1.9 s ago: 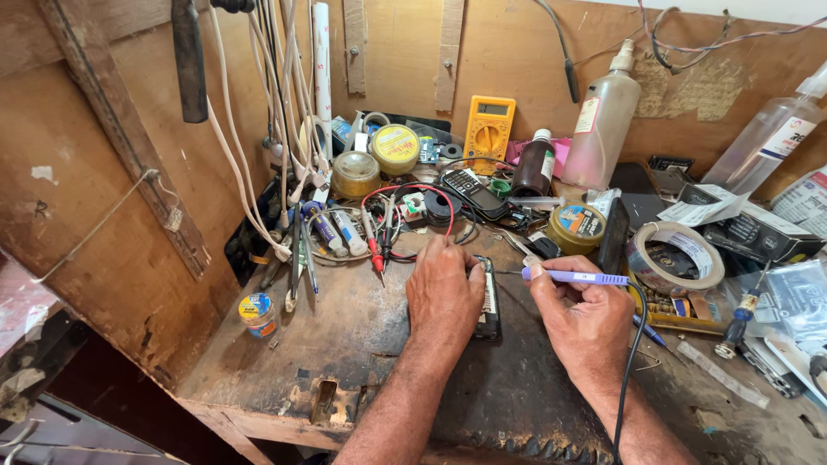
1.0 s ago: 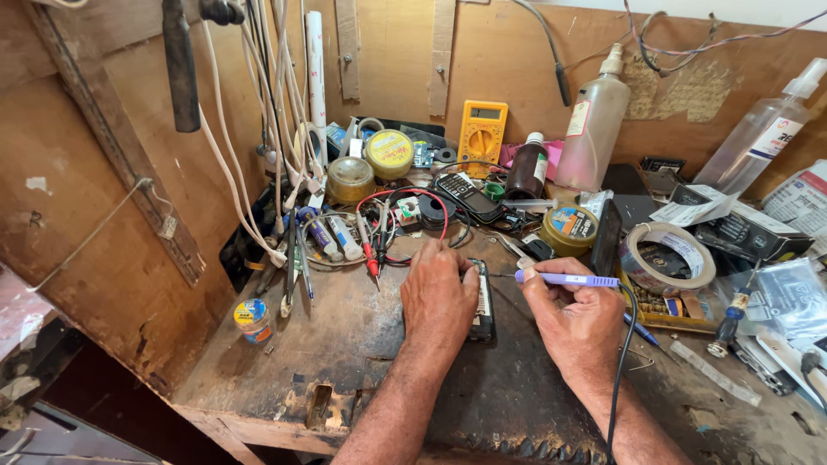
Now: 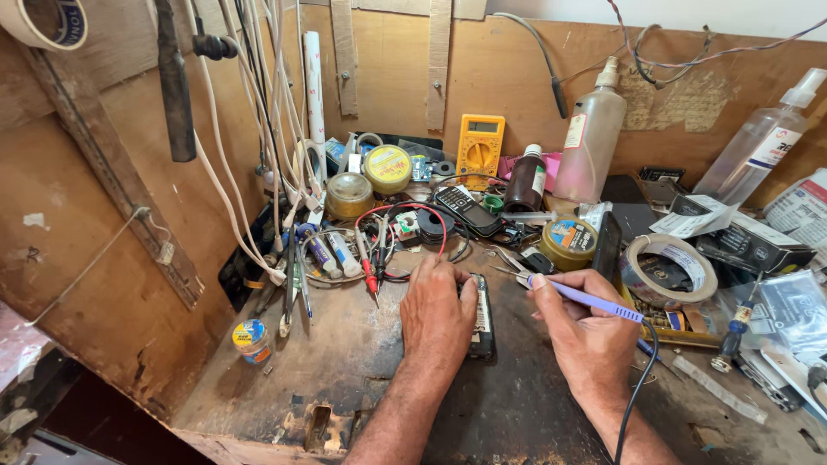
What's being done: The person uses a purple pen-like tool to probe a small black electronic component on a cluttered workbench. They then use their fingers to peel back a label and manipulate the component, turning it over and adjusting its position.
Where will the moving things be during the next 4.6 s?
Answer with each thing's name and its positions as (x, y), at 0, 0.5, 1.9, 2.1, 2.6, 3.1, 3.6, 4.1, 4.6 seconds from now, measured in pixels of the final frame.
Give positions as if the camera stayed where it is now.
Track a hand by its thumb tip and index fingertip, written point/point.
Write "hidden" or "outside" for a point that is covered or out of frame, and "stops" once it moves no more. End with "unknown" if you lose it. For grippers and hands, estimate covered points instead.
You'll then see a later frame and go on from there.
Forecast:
purple soldering iron: (578, 296) (544, 297) (535, 287) (537, 285) (533, 287) (529, 289) (536, 287) (536, 288) (526, 291)
left hand: (474, 281)/(461, 283) (475, 277)/(463, 281) (477, 277)/(470, 277) (486, 297)/(475, 280) (481, 284)/(474, 271) (479, 282)/(473, 280) (471, 283)/(460, 285) stops
right hand: (539, 282)/(543, 281) (502, 288)/(502, 263) (491, 279)/(502, 267) (497, 277)/(506, 268) (495, 280)/(505, 269) (496, 283)/(501, 271) (497, 280)/(508, 266) (497, 282)/(508, 267) (486, 289)/(496, 269)

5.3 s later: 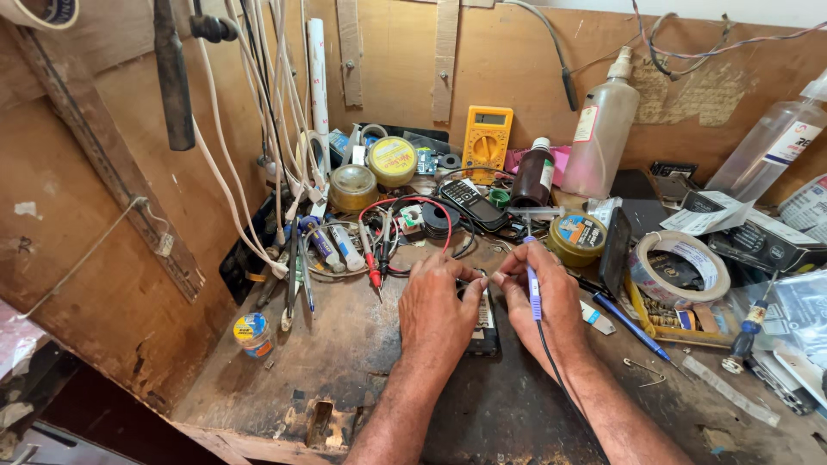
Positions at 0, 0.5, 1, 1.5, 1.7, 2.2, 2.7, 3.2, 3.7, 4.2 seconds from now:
purple soldering iron: (534, 285) (545, 283) (548, 282) (570, 280) (569, 280) (572, 286) (565, 286) stops
right hand: (500, 279)/(508, 268) (512, 271)/(519, 264) (512, 258)/(520, 258) (542, 257)/(547, 241) (536, 265)/(540, 245) (526, 280)/(528, 281) stops

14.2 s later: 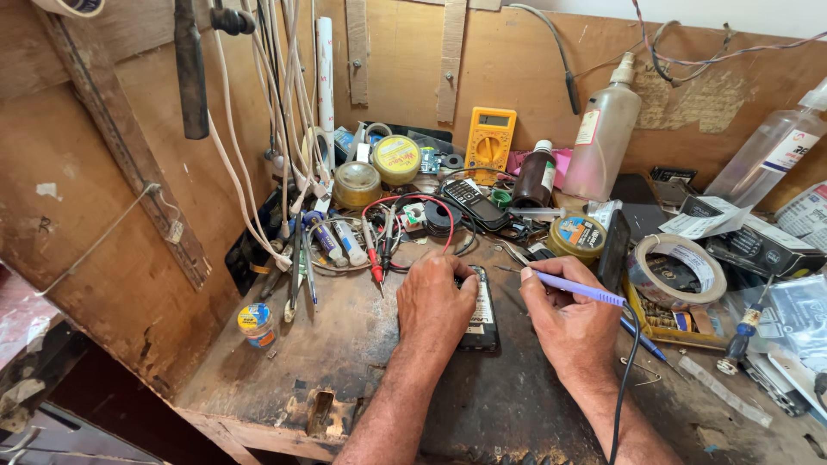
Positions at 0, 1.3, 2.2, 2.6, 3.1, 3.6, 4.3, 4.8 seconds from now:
purple soldering iron: (567, 285) (681, 305) outside outside hidden hidden hidden hidden
black opened phone with white label: (479, 307) (469, 309) (454, 308) (466, 307) (471, 303) (460, 302) (457, 306) (467, 305)
small round black speaker: hidden hidden hidden hidden hidden (450, 295) (477, 281) (493, 273)
left hand: (475, 279)/(465, 279) (443, 249)/(438, 250) (441, 263)/(433, 260) (447, 266)/(443, 257) (503, 326)/(445, 272) (471, 334)/(429, 264) (473, 342)/(431, 270) (476, 338)/(447, 274)
right hand: (526, 274)/(530, 274) (638, 286)/(649, 277) outside outside (736, 376)/(742, 364) (542, 333)/(540, 318) (464, 293)/(469, 284) (505, 272)/(498, 261)

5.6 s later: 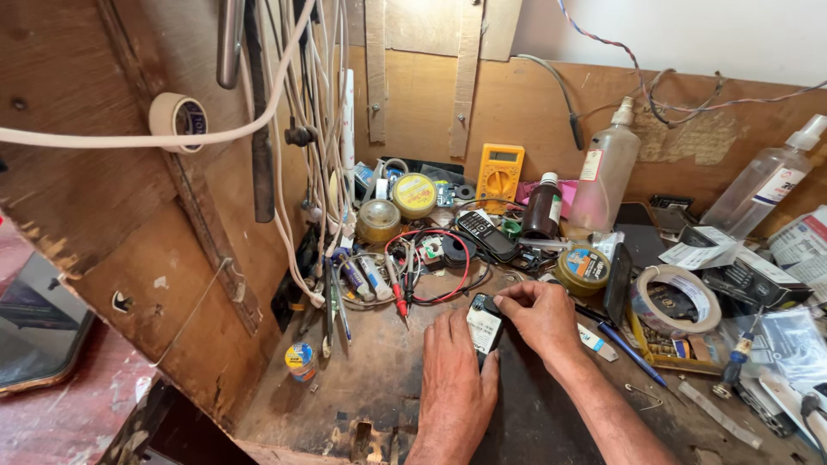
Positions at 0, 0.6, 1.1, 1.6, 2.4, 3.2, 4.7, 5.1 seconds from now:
black opened phone with white label: (482, 329) (483, 329) (483, 330) (484, 330) (480, 332) (464, 328) (478, 333) (478, 333)
small black plastic phone cover piece: (552, 282) (552, 282) (552, 282) (552, 282) (552, 286) (536, 329) (495, 313) (494, 311)
left hand: (491, 360)/(465, 307) (489, 357)/(467, 308) (486, 360)/(465, 308) (487, 358)/(466, 311) (487, 357)/(453, 295) (474, 348)/(438, 290) (482, 359)/(454, 298) (483, 360)/(454, 299)
right hand: (499, 300)/(502, 299) (502, 297)/(505, 289) (518, 300)/(519, 290) (545, 290)/(563, 293) (546, 295)/(569, 295) (529, 343)/(546, 329) (492, 322)/(504, 307) (493, 320)/(507, 308)

